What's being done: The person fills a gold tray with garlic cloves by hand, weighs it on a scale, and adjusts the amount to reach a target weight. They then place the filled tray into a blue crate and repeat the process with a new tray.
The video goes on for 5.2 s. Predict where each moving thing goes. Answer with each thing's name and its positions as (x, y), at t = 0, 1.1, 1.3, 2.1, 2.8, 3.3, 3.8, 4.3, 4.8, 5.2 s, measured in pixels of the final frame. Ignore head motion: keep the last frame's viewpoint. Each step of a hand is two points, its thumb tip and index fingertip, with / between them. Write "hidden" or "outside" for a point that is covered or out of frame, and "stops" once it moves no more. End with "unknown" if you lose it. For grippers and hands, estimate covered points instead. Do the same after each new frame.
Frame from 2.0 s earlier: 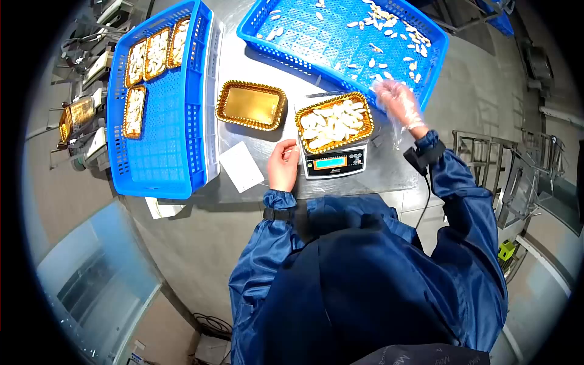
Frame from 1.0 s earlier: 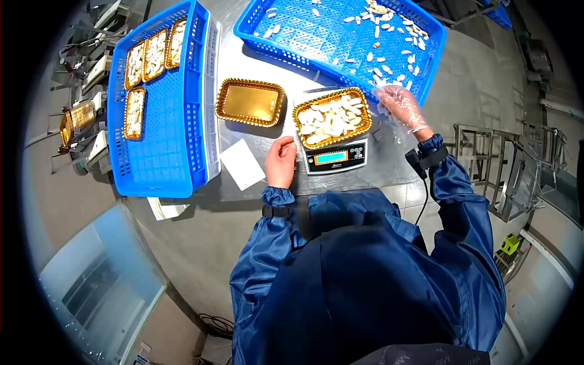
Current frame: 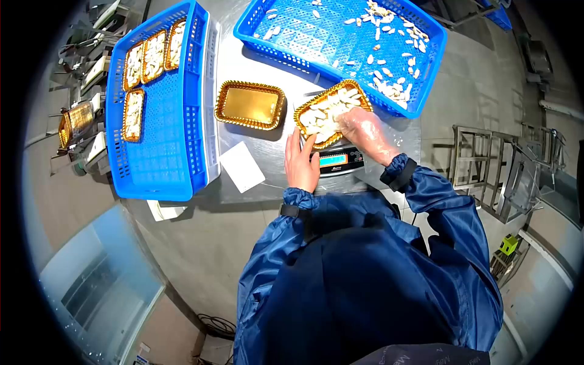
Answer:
gold tray: (332, 114) (331, 112) (329, 114) (332, 114) (332, 114) (330, 115) (329, 118) (276, 112) (161, 128) (154, 114)
gold tray: (249, 104) (249, 104) (249, 104) (249, 104) (249, 104) (249, 104) (249, 104) (249, 104) (252, 106) (261, 105)
left hand: (315, 151)/(314, 133) (326, 137)/(322, 117) unknown
right hand: (341, 125)/(342, 120) (336, 117)/(331, 108) (340, 113)/(335, 95) (334, 120)/(329, 97) (335, 132)/(326, 115) (345, 114)/(343, 94) (367, 111)/(367, 108) (319, 92)/(314, 88) (246, 99)/(250, 101) (245, 119)/(251, 115)

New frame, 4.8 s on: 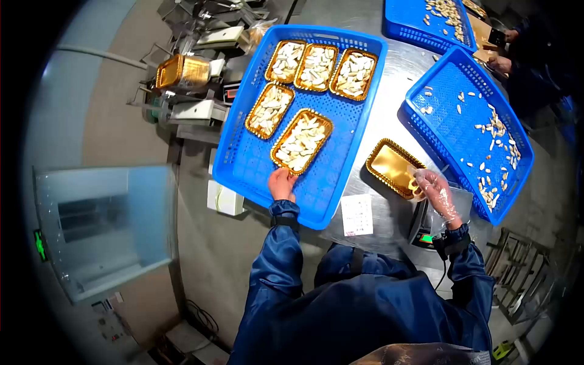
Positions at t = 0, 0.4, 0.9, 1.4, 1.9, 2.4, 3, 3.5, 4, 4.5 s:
gold tray: (301, 141) (299, 123) stops
gold tray: (396, 169) (396, 169) (391, 170) (392, 163) (392, 159) (395, 159) (444, 210) (446, 217) stops
left hand: (286, 167)/(285, 165) (284, 151)/(290, 151) (341, 171)/(349, 165) (386, 216)/(390, 213) (385, 232)/(388, 228) (388, 234)/(392, 231) (380, 202)/(378, 192) (429, 211)/(424, 208) (422, 217)/(417, 214) (417, 217)/(412, 214)
right hand: (420, 174)/(415, 174) (396, 182)/(401, 180) (401, 183)/(403, 182) (404, 187)/(405, 185) (398, 189)/(398, 189) (402, 184)/(403, 184) (454, 230)/(456, 224) (483, 188)/(487, 190) (488, 131)/(490, 123) (493, 167)/(495, 156)

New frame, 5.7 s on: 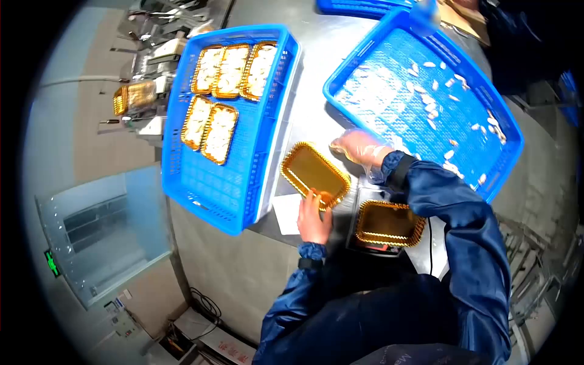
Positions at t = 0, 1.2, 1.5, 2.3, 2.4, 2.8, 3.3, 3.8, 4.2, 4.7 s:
single garlic slice: hidden (308, 224) (313, 231) (439, 196) (439, 199) (423, 206) (467, 87) hidden hidden hidden
left hand: (329, 207)/(320, 193) (312, 220)/(311, 208) (315, 228)/(309, 215) (367, 235)/(368, 222) (375, 233)/(376, 220) (391, 233)/(393, 218) (351, 235)/(354, 227) (361, 227)/(364, 220) (359, 235)/(362, 228) (353, 251)/(355, 242)
right hand: (341, 146)/(339, 143) (308, 229)/(314, 219) (316, 238)/(322, 230) (440, 200)/(437, 206) (444, 202)/(440, 209) (433, 207)/(423, 213) (471, 83)/(466, 85) (461, 116)/(460, 119) (452, 203)/(442, 183) (441, 192)/(431, 183)

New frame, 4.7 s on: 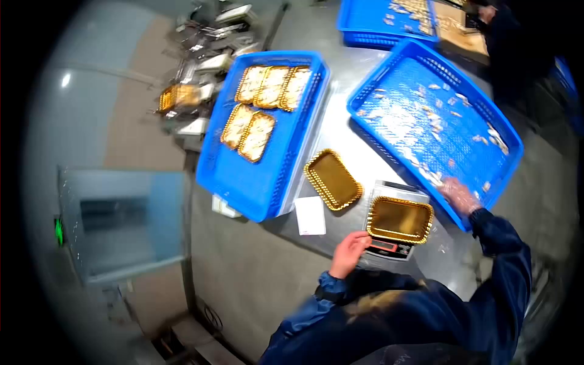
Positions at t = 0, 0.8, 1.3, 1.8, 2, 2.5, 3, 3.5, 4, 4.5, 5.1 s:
handful of garlic slices: (442, 185) (456, 180) (392, 216) (392, 216) (392, 216) (392, 216) (392, 216) (392, 216) hidden hidden hidden
handful of garlic slices: hidden hidden hidden (452, 194) (450, 194) (435, 178) (425, 168) (442, 189) (406, 212) hidden hidden
left hand: (363, 237)/(366, 231) (364, 231)/(365, 226) (365, 232)/(365, 227) (373, 240)/(376, 242) (383, 240)/(388, 241) (375, 234)/(381, 237) (373, 229)/(381, 233) (367, 233)/(373, 234) (363, 237)/(369, 237) (335, 242)/(342, 241) (348, 236)/(354, 235)
right hand: (445, 194)/(436, 186) (452, 185)/(454, 170) (423, 205)/(419, 187) (451, 198)/(460, 190) (448, 200)/(456, 193) (433, 185)/(436, 168) (432, 180)/(419, 168) (444, 190)/(441, 185) (408, 196)/(404, 186) (393, 160)/(395, 157) (436, 141)/(440, 142)

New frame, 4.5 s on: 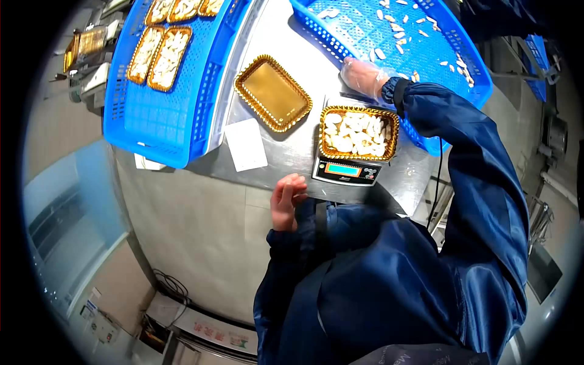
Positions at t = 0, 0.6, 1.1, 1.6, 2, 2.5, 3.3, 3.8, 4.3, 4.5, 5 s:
few garlic slices: hidden (412, 54) (370, 57) (394, 81) (406, 113) hidden hidden hidden hidden hidden hidden
left hand: (289, 177)/(296, 173) (306, 166)/(311, 163) (309, 162)/(315, 159) (320, 159)/(327, 157) (317, 167)/(324, 164) (318, 166)/(325, 164) (320, 160)/(326, 158) (318, 159)/(326, 157) (316, 154)/(322, 152) (313, 156)/(318, 153) (321, 156)/(327, 154)
right hand: (350, 70)/(353, 66) (410, 53)/(411, 55) (371, 61)/(368, 56) (394, 80)/(392, 79) (416, 98)/(402, 98) (448, 126)/(443, 128) (407, 133)/(403, 137) (421, 121)/(419, 113) (428, 87)/(429, 87) (411, 75)/(413, 74) (413, 118)/(411, 113)

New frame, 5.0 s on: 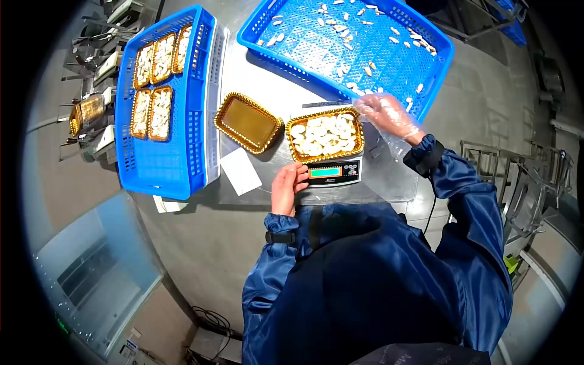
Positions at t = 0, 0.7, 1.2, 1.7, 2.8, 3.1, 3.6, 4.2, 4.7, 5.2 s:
left hand: (290, 164)/(298, 162) (291, 169)/(298, 166) (294, 165)/(301, 164) (293, 158)/(298, 156) (320, 147)/(312, 125) (322, 150)/(312, 127) (333, 144)/(324, 121) (337, 149)/(327, 123) (333, 138)/(323, 115) (328, 126)/(325, 119)
right hand: (361, 105)/(361, 101) (377, 129)/(377, 131) (336, 153)/(339, 148) (336, 148)/(339, 147) (340, 147)/(334, 127) (341, 144)/(335, 120) (345, 144)/(341, 127) (349, 139)/(347, 127) (350, 133)/(351, 109) (349, 131)/(351, 111)

